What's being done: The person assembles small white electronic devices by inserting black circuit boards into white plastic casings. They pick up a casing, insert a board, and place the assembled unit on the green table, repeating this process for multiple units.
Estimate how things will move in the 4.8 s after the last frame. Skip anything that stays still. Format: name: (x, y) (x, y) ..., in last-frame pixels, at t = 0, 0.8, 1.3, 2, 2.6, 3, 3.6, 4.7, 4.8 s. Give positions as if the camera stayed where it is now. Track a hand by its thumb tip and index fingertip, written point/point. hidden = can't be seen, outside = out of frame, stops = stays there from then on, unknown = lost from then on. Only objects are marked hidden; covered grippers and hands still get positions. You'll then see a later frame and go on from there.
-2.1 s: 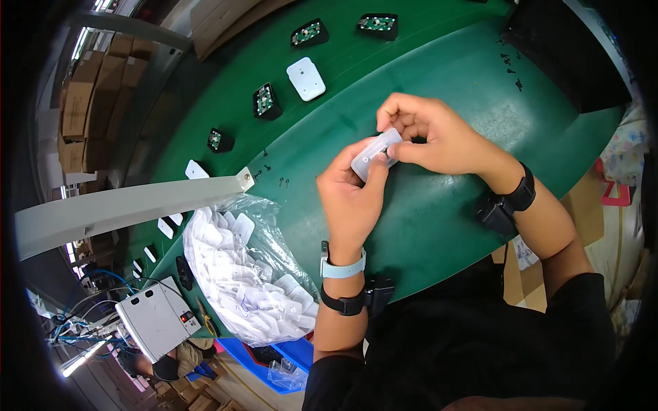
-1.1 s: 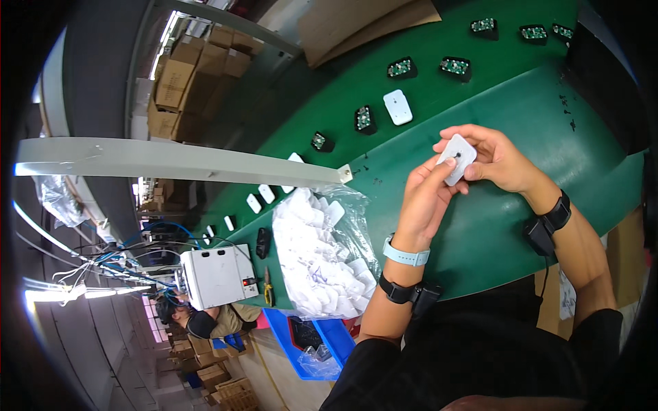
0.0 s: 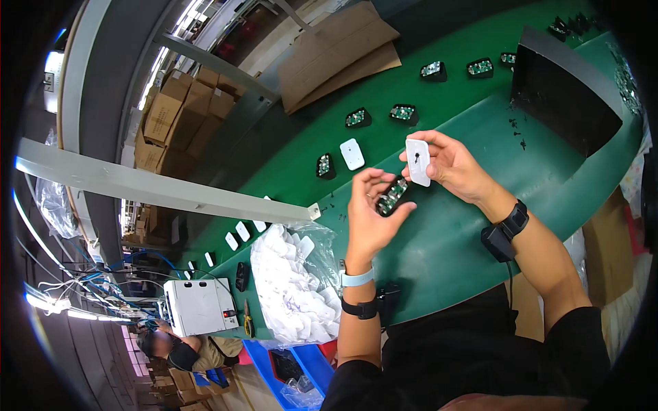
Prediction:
white plastic cover: (417, 162) (398, 182) (406, 172) (400, 175) (394, 178) (390, 177) (387, 129) stops
black circuit board housing: (392, 196) (384, 200) (388, 186) (393, 189) (394, 188) (399, 174) hidden hidden hidden
small black button: (417, 157) (408, 185) (410, 172) hidden hidden hidden hidden hidden hidden
left hand: (411, 203)/(378, 169) (409, 209)/(370, 185) (399, 199)/(372, 176) (400, 202)/(383, 185) (400, 197)/(383, 186) (403, 181)/(390, 170) (340, 206)/(328, 196) (326, 265)/(321, 255) (326, 265)/(321, 257)
right hand: (428, 167)/(409, 138) (417, 203)/(402, 173) (416, 189)/(405, 160) (408, 205)/(399, 174) (411, 205)/(410, 182) (418, 181)/(415, 169) (431, 128)/(436, 115) (519, 126)/(519, 125) (520, 125)/(520, 126)

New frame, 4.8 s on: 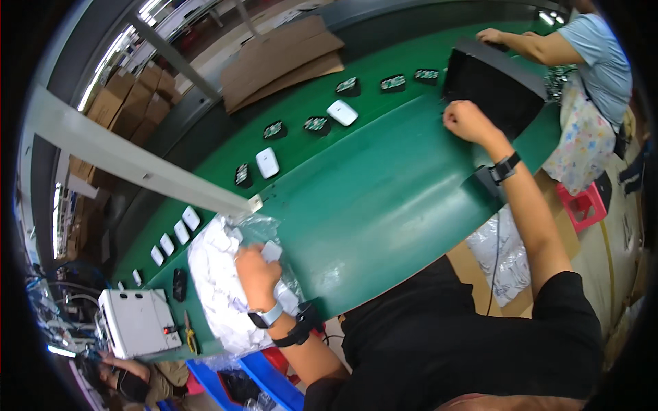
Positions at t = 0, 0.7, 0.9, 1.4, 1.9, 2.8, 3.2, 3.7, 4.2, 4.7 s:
white plastic cover: (271, 252) (335, 163) (340, 169) (342, 166) (347, 167) (349, 170) (348, 170) (348, 167) (320, 171) (316, 173)
black circuit board housing: (243, 175) (243, 175) (243, 175) (243, 175) (243, 175) (243, 175) (243, 175) (243, 175) (243, 175) (203, 120)
small black button: hidden (348, 156) (353, 162) (350, 170) (350, 167) (350, 168) (349, 169) hidden hidden hidden
left hand: (268, 263)/(263, 254) (342, 164)/(335, 153) (349, 171)/(337, 157) (337, 171)/(341, 164) (353, 177)/(348, 159) (345, 172)/(342, 161) (348, 171)/(342, 161) (353, 169)/(351, 164) (325, 169)/(320, 168) (319, 173)/(318, 171)
right hand: (450, 120)/(450, 122) (355, 156)/(351, 152) (361, 162)/(357, 161) (358, 171)/(357, 167) (357, 168)/(359, 162) (355, 163)/(349, 154) (354, 162)/(349, 155) (358, 161)/(356, 144) (238, 177)/(220, 176) (219, 134)/(214, 111)

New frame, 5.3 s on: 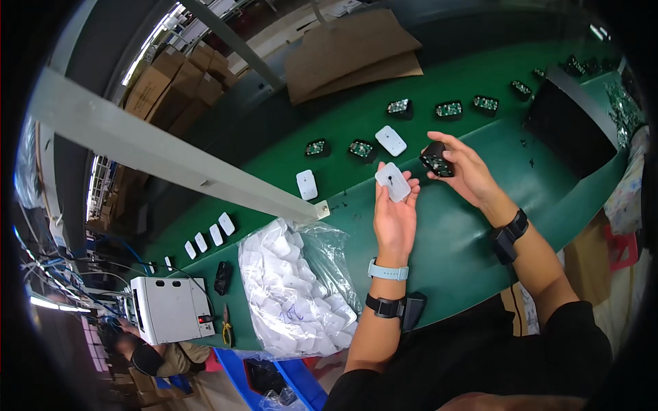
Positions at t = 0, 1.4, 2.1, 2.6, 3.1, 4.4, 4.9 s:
white plastic cover: (393, 182) (414, 178) (423, 182) (403, 154) (387, 165) stops
black circuit board housing: (437, 159) (419, 183) (421, 168) hidden hidden hidden hidden
left hand: (381, 186)/(384, 164) (420, 199)/(406, 178) (418, 191)/(409, 176) (420, 186)/(405, 177) (349, 254)/(346, 245) (234, 306)/(239, 309) (270, 310)/(254, 303)
right hand: (446, 153)/(430, 136) (427, 189)/(422, 172) (430, 184)/(424, 162) (418, 148)/(409, 131) (439, 154)/(440, 146) (506, 229)/(509, 226) (509, 229)/(511, 227)

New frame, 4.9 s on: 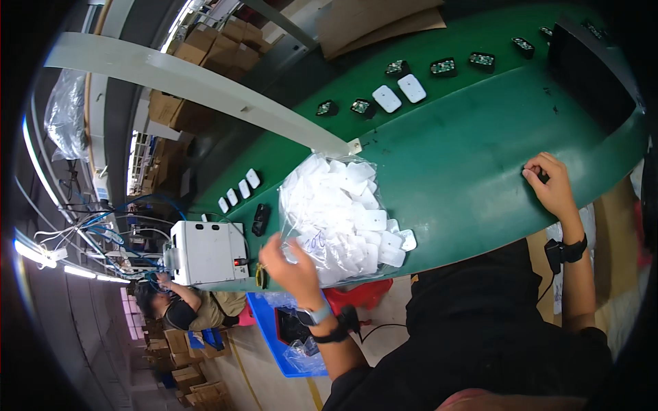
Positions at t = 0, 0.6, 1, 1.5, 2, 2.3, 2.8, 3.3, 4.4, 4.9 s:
white plastic cover: hidden (399, 214) (411, 152) (361, 219) (449, 138) (446, 139) (429, 133) (450, 159) (441, 161) (449, 137)
left hand: (297, 243)/(283, 236) (404, 227)/(403, 204) (398, 143)/(399, 123) (337, 216)/(353, 188) (455, 135)/(455, 115) (452, 136)/(446, 118) (421, 129)/(424, 118) (444, 136)/(449, 137) (430, 135)/(440, 137) (433, 128)/(448, 126)
right hand: (529, 172)/(532, 170) (547, 106)/(547, 104) (553, 117)/(548, 110) (437, 228)/(431, 217) (554, 96)/(553, 92) (552, 89)/(553, 90) (459, 112)/(453, 106) (459, 135)/(459, 129) (452, 161)/(451, 154) (462, 143)/(463, 137)

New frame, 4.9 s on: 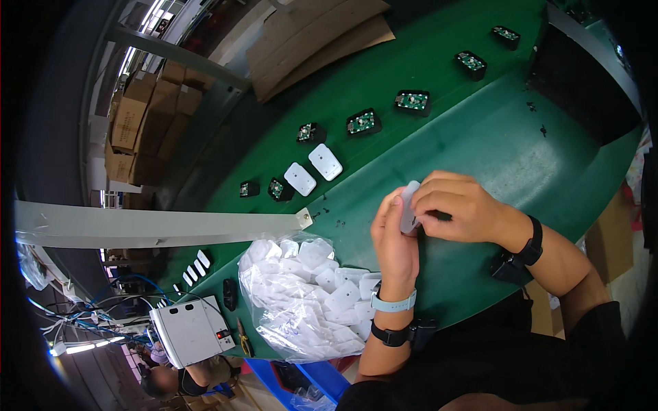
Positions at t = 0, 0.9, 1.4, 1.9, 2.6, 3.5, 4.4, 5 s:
white plastic cover: (409, 207) (412, 195) (412, 197) (421, 199) (433, 165) (436, 158) (442, 175) (415, 188)
black circuit board housing: (249, 189) (249, 189) (249, 189) (249, 189) (249, 189) hidden (391, 232) (397, 213)
small black button: (414, 219) (424, 189) (425, 194) (423, 197) (435, 159) (439, 153) (445, 171) hidden
left hand: (388, 196)/(407, 186) (418, 202)/(412, 180) (421, 199)/(414, 182) (413, 207)/(419, 188) (215, 222)/(207, 211) (211, 232)/(198, 223) (354, 239)/(384, 207) (386, 215)/(368, 190)
right hand: (426, 215)/(426, 210) (432, 193)/(438, 185) (433, 197)/(438, 188) (431, 228)/(409, 181) (456, 174)/(420, 135) (455, 171)/(421, 133) (460, 182)/(420, 156) (434, 217)/(410, 173)

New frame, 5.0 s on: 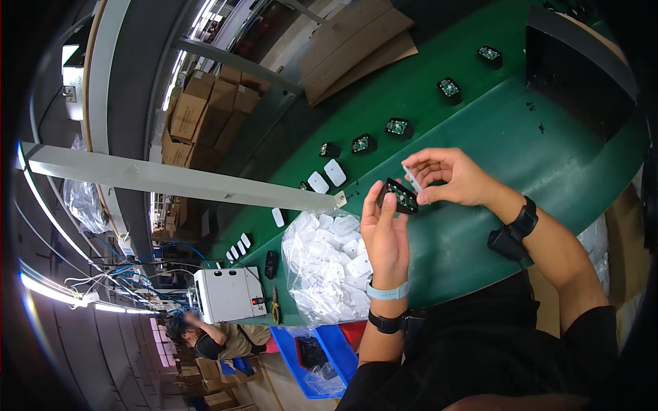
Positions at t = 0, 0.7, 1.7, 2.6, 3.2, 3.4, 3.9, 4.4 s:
white plastic cover: (412, 179) (411, 187) (267, 229) (252, 238) stops
left hand: (386, 196)/(378, 178) (408, 194)/(392, 174) (264, 225)/(258, 224) outside outside outside outside outside
right hand: (420, 200)/(405, 166) (418, 208)/(405, 172) (446, 172)/(445, 165) outside outside unknown

